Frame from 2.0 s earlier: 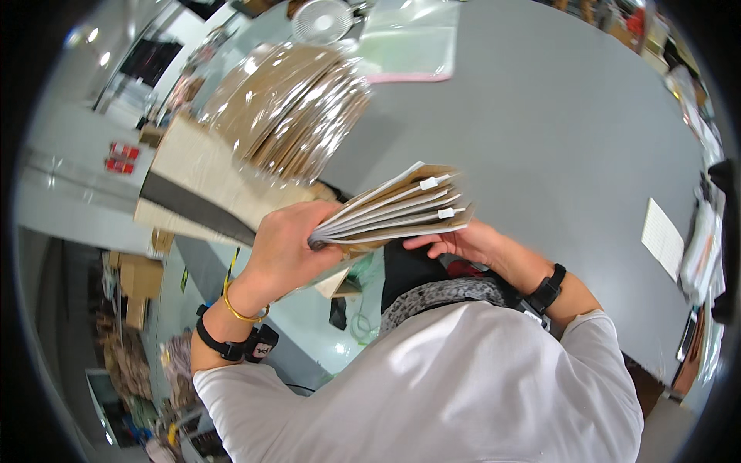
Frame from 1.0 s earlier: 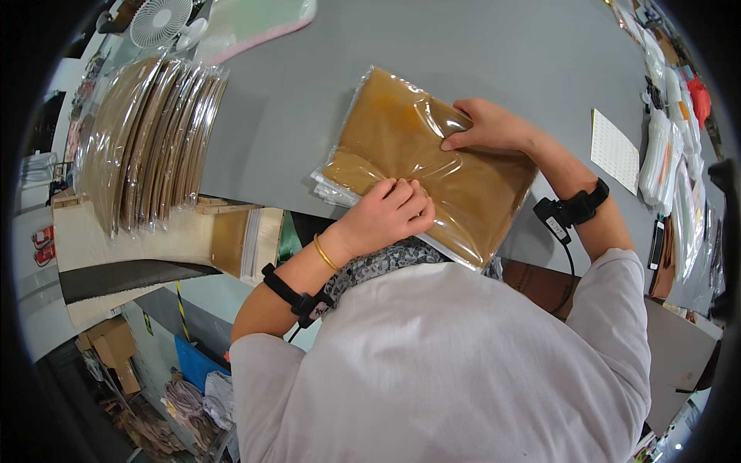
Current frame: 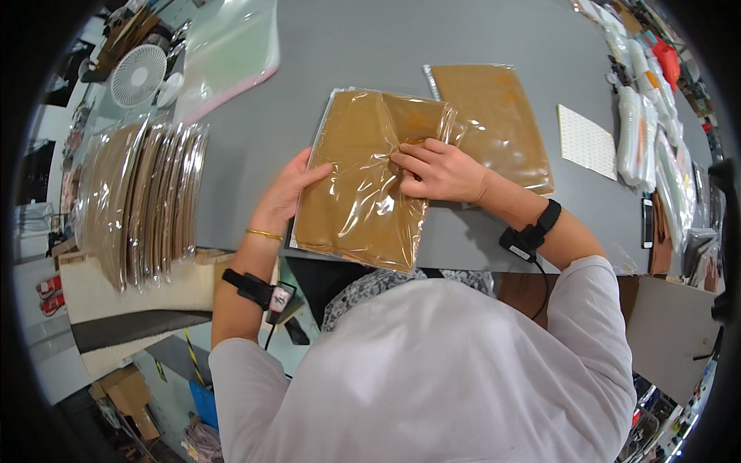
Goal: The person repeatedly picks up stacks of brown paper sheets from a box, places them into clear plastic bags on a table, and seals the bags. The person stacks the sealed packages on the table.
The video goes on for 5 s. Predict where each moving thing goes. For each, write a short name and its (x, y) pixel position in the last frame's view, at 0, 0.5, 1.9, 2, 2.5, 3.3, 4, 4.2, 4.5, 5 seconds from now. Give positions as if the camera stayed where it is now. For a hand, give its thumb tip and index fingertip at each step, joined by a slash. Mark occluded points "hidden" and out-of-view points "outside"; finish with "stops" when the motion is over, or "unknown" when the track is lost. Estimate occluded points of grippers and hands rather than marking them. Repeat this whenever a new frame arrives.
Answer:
stack of brown sheets in zip pouches: (370, 177) (376, 180) (375, 185) (378, 185) (428, 132) (454, 164) (441, 154) (400, 184) (390, 183) (386, 146)
large clear plastic bag: hidden hidden hidden hidden hidden (232, 47) (321, 58) (309, 75) (301, 84) (295, 106)
left hand: (322, 154)/(334, 142) (341, 172)/(324, 153) (335, 167)/(320, 155) (352, 159)/(340, 151) (406, 208)/(373, 171) (230, 94)/(229, 97) (329, 121)/(327, 116) (336, 126)/(334, 119) (331, 125)/(327, 117) (291, 173)/(287, 178)
right hand: (411, 172)/(410, 175) (426, 182)/(446, 178) (431, 187)/(433, 181) (424, 177)/(421, 174) (428, 177)/(415, 167) (492, 173)/(493, 160) (474, 163)/(477, 134) (436, 182)/(434, 156) (411, 170)/(411, 150) (416, 144)/(424, 133)

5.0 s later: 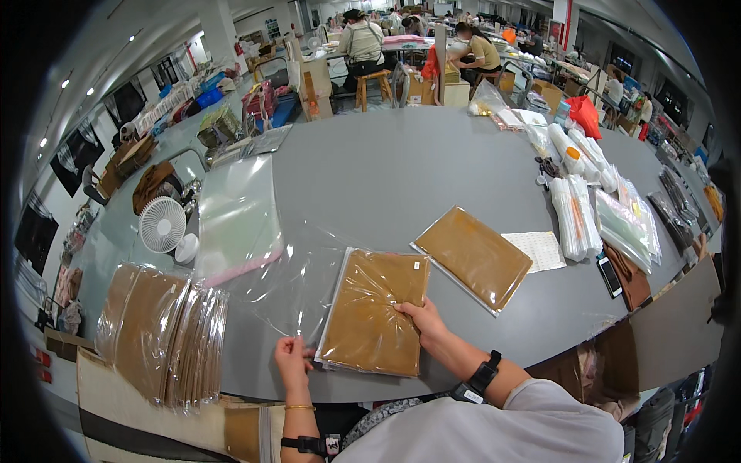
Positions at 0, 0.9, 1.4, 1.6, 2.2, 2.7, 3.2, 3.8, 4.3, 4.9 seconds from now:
stack of brown sheets in zip pouches: (374, 311) (360, 282) (349, 297) (367, 329) (382, 363) (378, 356) (353, 291) (353, 285) (377, 295) (333, 222)
large clear plastic bag: (299, 284) (288, 269) (287, 267) (320, 272) (357, 286) (365, 309) (346, 260) (344, 252) (365, 271) (355, 266)
left hand: (300, 338)/(297, 342) (304, 321)/(300, 322) (305, 317)/(302, 323) (308, 340)/(302, 345) (308, 379)/(303, 371) (324, 421)/(316, 418) (371, 364)/(362, 345) (389, 355)/(376, 336) (414, 381)/(415, 358) (420, 387)/(420, 361)
right hand: (397, 306)/(402, 295) (343, 335)/(318, 311) (358, 241)/(363, 226) (409, 270)/(403, 267) (453, 329)/(449, 330) (474, 371)/(471, 369) (382, 336)/(367, 318) (379, 321)/(351, 296) (404, 327)/(373, 309) (361, 247)/(354, 220)

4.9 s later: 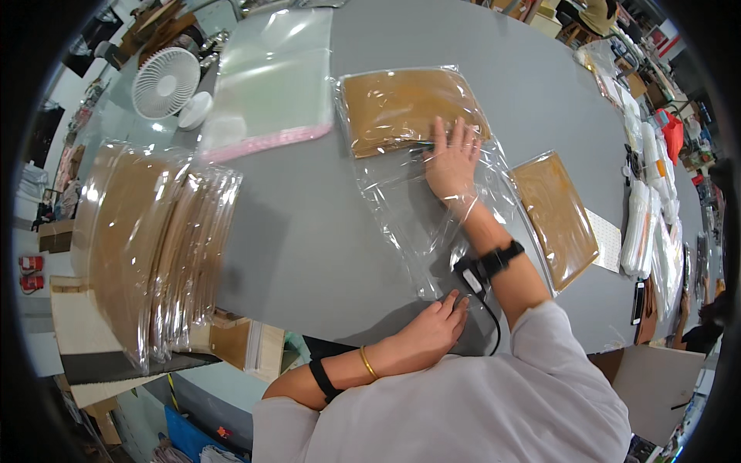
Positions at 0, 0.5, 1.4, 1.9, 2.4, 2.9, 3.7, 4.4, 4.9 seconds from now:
large clear plastic bag: (423, 174) (418, 170) (438, 190) stops
stack of brown sheets in zip pouches: (235, 341) (235, 341) (235, 341) (238, 323) (237, 315) (235, 320) (253, 433) (478, 461) (507, 273)
left hand: (452, 341)/(461, 312) (457, 333)/(463, 308) (320, 354)/(324, 352) (261, 330)/(246, 324) (247, 324)/(241, 324) (247, 327)/(241, 324) (254, 433)/(240, 422) (405, 451)/(423, 449) (446, 263)/(445, 246)
right hand: (431, 148)/(433, 114) (427, 126)/(444, 105) (490, 273)/(481, 249) (542, 273)/(538, 265) (542, 269)/(542, 261) (587, 226)/(587, 213) (295, 420)/(252, 422) (452, 320)/(473, 238) (523, 284)/(491, 261)

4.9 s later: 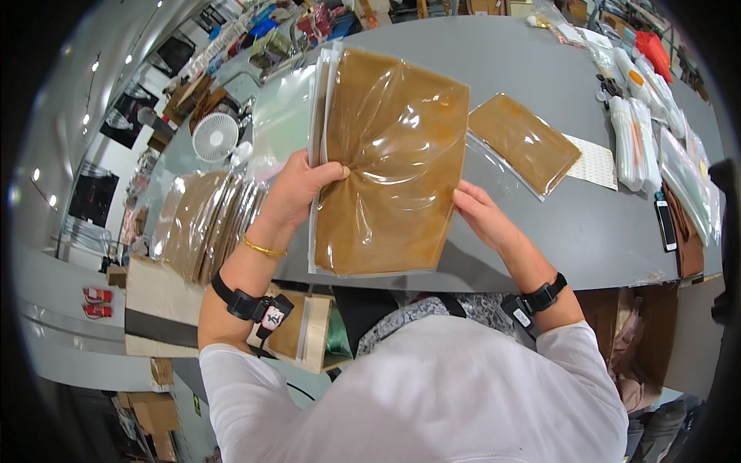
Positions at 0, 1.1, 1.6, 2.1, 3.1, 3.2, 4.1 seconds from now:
large clear plastic bag: (492, 171) (492, 171) (398, 158) (394, 155) (398, 141) stops
stack of brown sheets in zip pouches: (388, 162) (530, 253) (461, 286) (454, 288) (467, 221) (475, 212) (473, 203)
left hand: (344, 166)/(351, 162) (412, 235)/(410, 195) (411, 227)/(413, 213) (404, 194)/(401, 190) (411, 217)/(408, 220) (419, 218)/(415, 218) (422, 211)/(419, 214)
right hand: (455, 192)/(432, 188) (572, 237)/(569, 220) (511, 257)/(502, 253) (508, 252)/(499, 247) (529, 205)/(505, 201) (534, 202)/(511, 197) (441, 232)/(433, 206)

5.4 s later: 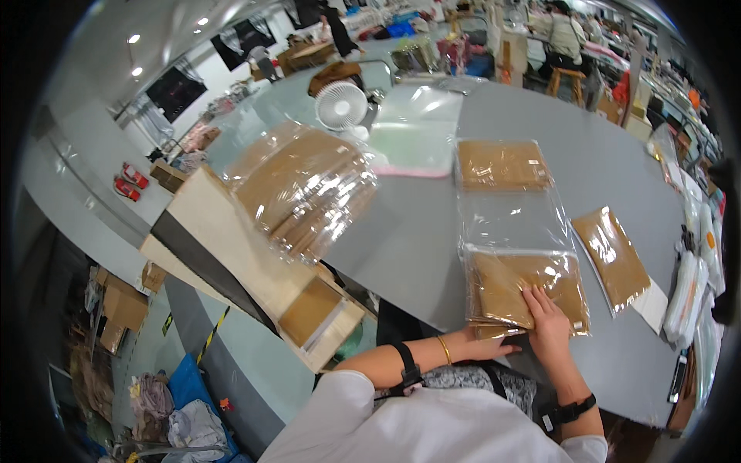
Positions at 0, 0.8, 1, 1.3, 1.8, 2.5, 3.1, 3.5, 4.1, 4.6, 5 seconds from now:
large clear plastic bag: (515, 231) (513, 222) (509, 221) (508, 224) (503, 217) (507, 201) (516, 212) (515, 211) (509, 207) (503, 231) (508, 223)
stack of brown sheets in zip pouches: (524, 292) (513, 229) (511, 226) (509, 222) (507, 221) (509, 216) (515, 221) (512, 221) (505, 220) stops
left hand: (517, 351)/(522, 321) (505, 362)/(510, 319) (502, 362)/(510, 321) (501, 357)/(508, 319) (459, 242)/(458, 243) (458, 224)/(456, 214) (474, 345)/(486, 320) (475, 347)/(485, 321) (470, 312)/(464, 310) (473, 257)/(487, 240) (465, 256)/(480, 242)
right hand: (535, 321)/(527, 291) (521, 254)/(508, 225) (522, 257)/(510, 229) (494, 295)/(487, 269) (505, 255)/(501, 250) (493, 245)/(489, 252) (487, 273)/(484, 251) (483, 262)/(475, 246) (477, 291)/(475, 279) (484, 313)/(482, 305) (627, 385)/(627, 386)

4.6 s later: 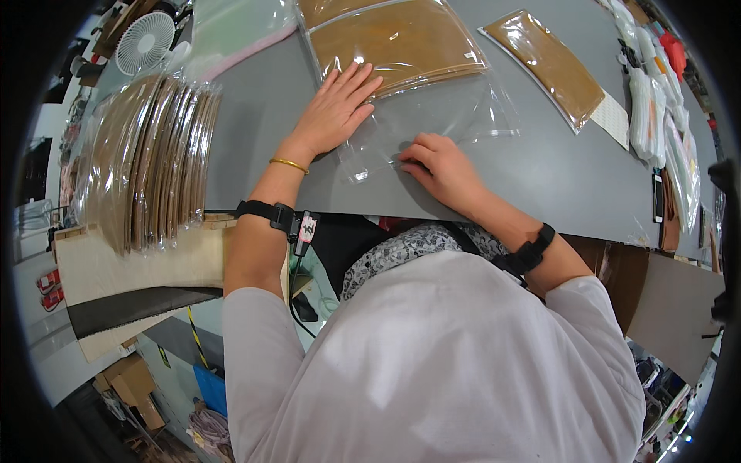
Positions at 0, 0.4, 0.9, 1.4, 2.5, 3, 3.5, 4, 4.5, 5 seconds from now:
stack of brown sheets in zip pouches: (345, 7) (345, 7) (345, 7) (366, 3) hidden (105, 109) hidden hidden hidden hidden
large clear plastic bag: (399, 60) (404, 47) (391, 48) (387, 35) (43, 173) (88, 198) (103, 210) stops
stack of brown sheets in zip pouches: (396, 46) (396, 46) (396, 46) (392, 68) (147, 65) (160, 103) (200, 46) hidden hidden hidden
left hand: (370, 107)/(380, 79) (359, 109)/(372, 85) (334, 161)/(348, 137) (319, 92)/(317, 106) unknown
right hand: (417, 168)/(410, 160) (612, 209)/(612, 210) (500, 116)/(479, 99) (477, 71)/(481, 69) unknown

